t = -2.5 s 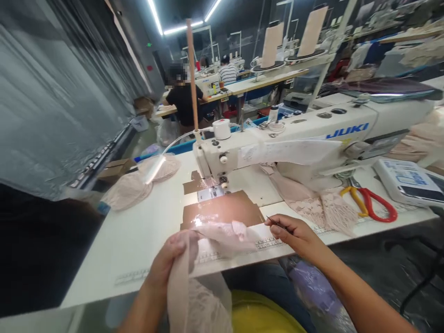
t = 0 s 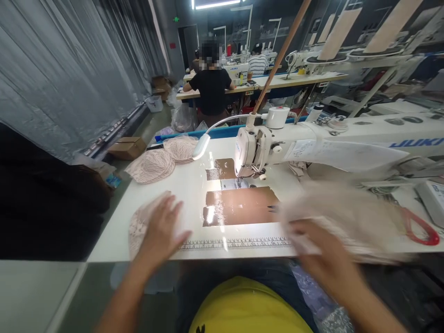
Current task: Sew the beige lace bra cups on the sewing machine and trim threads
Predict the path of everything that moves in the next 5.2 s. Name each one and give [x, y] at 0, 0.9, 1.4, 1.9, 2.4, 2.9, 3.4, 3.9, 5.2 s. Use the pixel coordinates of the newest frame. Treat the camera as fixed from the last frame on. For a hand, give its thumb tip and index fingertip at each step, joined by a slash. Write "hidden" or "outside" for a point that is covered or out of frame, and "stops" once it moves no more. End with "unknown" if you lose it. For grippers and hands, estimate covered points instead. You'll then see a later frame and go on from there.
beige lace bra cup: [330, 213] [239, 263] [238, 220] [239, 213] [241, 199] [239, 202] [230, 220] [230, 224] [222, 175]
left hand: [188, 230]/[184, 204] [218, 271]/[219, 213] [225, 230]/[225, 248] [223, 208]/[218, 224] [216, 211]/[232, 208] [217, 266]/[199, 279] [225, 237]/[228, 221] [222, 224]/[223, 228] [230, 188]/[228, 196]
right hand: [271, 246]/[266, 238] [244, 276]/[240, 275] [245, 229]/[238, 206] [250, 223]/[251, 237] [245, 211]/[257, 225] [247, 202]/[255, 212] [230, 222]/[233, 230] [230, 224]/[232, 229] [259, 190]/[254, 195]

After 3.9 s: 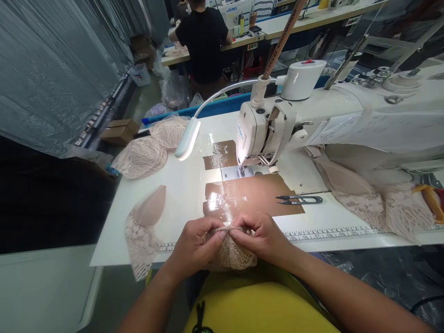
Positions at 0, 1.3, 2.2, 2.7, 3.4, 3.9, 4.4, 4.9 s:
beige lace bra cup: [144, 229] [144, 229] [144, 229] [144, 229] [144, 229] [143, 236] [215, 253] [315, 211]
beige lace bra cup: [232, 250] [220, 175] [232, 179] [233, 173] [219, 176] [178, 208] [178, 208] [157, 203]
left hand: [224, 233]/[225, 235] [231, 181]/[229, 190] [242, 183]/[248, 178] [241, 179]/[247, 175] [237, 183]/[238, 171] [131, 212]/[135, 212] [187, 233]/[193, 233] [194, 240]/[190, 206]
right hand: [232, 231]/[236, 236] [267, 185]/[261, 190] [256, 185]/[247, 182] [258, 185]/[246, 182] [256, 186]/[245, 181] [249, 189]/[241, 184] [219, 244]/[201, 224] [288, 251]/[278, 241]

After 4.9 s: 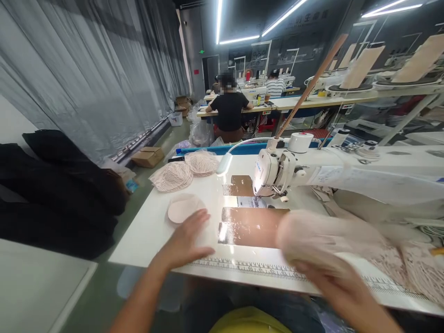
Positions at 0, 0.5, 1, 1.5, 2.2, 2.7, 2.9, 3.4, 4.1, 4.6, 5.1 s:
beige lace bra cup: [323, 239] [242, 246] [244, 284] [232, 255] [239, 259] [244, 275] [244, 278] [249, 268] [252, 261] [261, 258] [208, 204]
left hand: [212, 250]/[212, 218] [219, 250]/[230, 243] [235, 273]/[236, 240] [227, 231]/[229, 232] [230, 248]/[235, 242] [236, 266]/[235, 269] [238, 272]/[236, 277] [229, 261]/[229, 231] [248, 238]/[243, 246] [254, 233]/[250, 242] [212, 187]/[210, 192]
right hand: [299, 266]/[290, 261] [260, 246]/[262, 249] [259, 273]/[241, 266] [249, 267]/[241, 243] [243, 248]/[243, 258] [245, 250]/[248, 257] [246, 252]/[251, 264] [246, 257]/[255, 264] [251, 233]/[260, 246] [258, 229]/[259, 236] [285, 215]/[282, 218]

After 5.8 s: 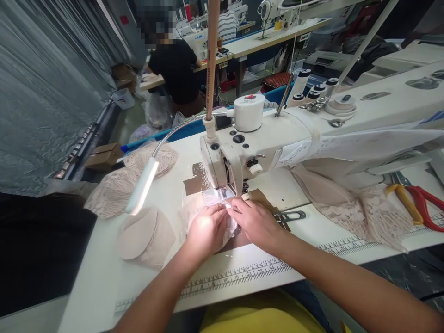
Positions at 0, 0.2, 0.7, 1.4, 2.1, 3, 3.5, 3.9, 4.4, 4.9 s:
beige lace bra cup: [208, 219] [207, 214] [205, 208] [203, 205] [228, 251] [216, 233] [213, 225] [206, 224] stops
left hand: [228, 218]/[232, 215] [224, 214]/[230, 206] [222, 207]/[226, 201] [210, 207]/[217, 195] [226, 228]/[231, 213] [212, 219]/[223, 203] [228, 229]/[226, 234] [221, 233]/[224, 236] [230, 243]/[236, 228] [230, 241]/[236, 229]
right hand: [240, 214]/[230, 213] [238, 211]/[227, 206] [241, 210]/[227, 204] [240, 209]/[225, 204] [240, 211]/[227, 208] [241, 206]/[233, 205] [244, 207]/[234, 206] [246, 232]/[233, 226] [252, 238]/[238, 237] [249, 229]/[237, 227]

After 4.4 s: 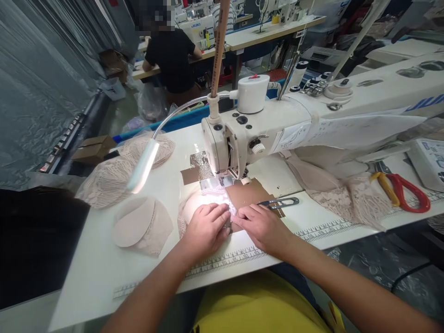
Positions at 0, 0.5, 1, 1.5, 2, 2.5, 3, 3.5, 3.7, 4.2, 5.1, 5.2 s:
beige lace bra cup: [206, 211] [205, 210] [205, 211] [205, 211] [201, 201] [197, 188] [192, 181] [210, 212] [209, 212] [208, 211] [206, 203] [206, 202]
left hand: [228, 227]/[233, 214] [228, 226]/[234, 215] [222, 211]/[229, 198] [220, 209]/[227, 197] [211, 198]/[221, 185] [214, 199]/[224, 192] [211, 189]/[219, 186] [213, 196]/[214, 193] [219, 200]/[222, 192] [221, 200]/[225, 190] [221, 206]/[227, 195] [213, 197]/[217, 188]
right hand: [249, 222]/[235, 223] [246, 215]/[235, 214] [248, 213]/[237, 216] [246, 213]/[236, 213] [241, 202]/[235, 207] [236, 197]/[228, 197] [236, 194]/[223, 191] [237, 193]/[226, 193] [236, 193]/[225, 193] [235, 195]/[226, 195] [235, 195]/[228, 196] [233, 197]/[227, 199]

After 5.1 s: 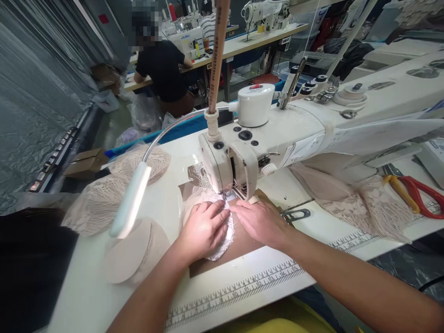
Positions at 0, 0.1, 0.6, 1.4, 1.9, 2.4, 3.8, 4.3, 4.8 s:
beige lace bra cup: [209, 223] [209, 222] [205, 221] [208, 225] [209, 225] [208, 225] [207, 217] [206, 214] [206, 213]
left hand: [225, 225]/[230, 211] [216, 216]/[219, 204] [191, 208]/[194, 207] [207, 219]/[208, 209] [207, 219]/[208, 210] [206, 217]/[205, 206] [207, 210]/[207, 209] [206, 207]/[205, 206] [203, 207]/[200, 200]
right hand: [240, 211]/[232, 212] [238, 214]/[231, 216] [234, 234]/[228, 232] [244, 222]/[234, 227] [243, 217]/[234, 218] [242, 214]/[235, 217] [239, 214]/[232, 214] [240, 212]/[231, 210] [240, 215]/[232, 217]

